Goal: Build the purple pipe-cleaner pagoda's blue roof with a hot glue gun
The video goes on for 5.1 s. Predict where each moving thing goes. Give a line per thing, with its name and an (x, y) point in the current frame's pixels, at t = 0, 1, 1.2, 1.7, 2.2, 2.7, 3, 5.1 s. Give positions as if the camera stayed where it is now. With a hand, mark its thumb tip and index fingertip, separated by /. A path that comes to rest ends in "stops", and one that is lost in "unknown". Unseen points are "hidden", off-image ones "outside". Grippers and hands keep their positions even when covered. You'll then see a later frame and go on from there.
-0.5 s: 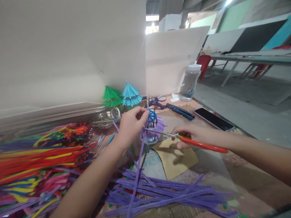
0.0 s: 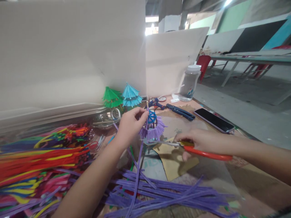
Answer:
scissors with red and yellow handles: (184, 146) (179, 155) stops
blue hot glue gun: (155, 103) (155, 103) (155, 103) (154, 101) (164, 89) (180, 86) (182, 87) hidden
short purple pipe cleaner piece: (147, 118) (148, 118) (147, 118) (148, 117) (144, 110) hidden hidden hidden
right hand: (182, 158)/(180, 153) (169, 105)/(168, 100) (164, 104)/(163, 100) (155, 105)/(155, 103) (161, 96)/(162, 98) (180, 109)/(175, 112) (180, 112)/(172, 115) unknown

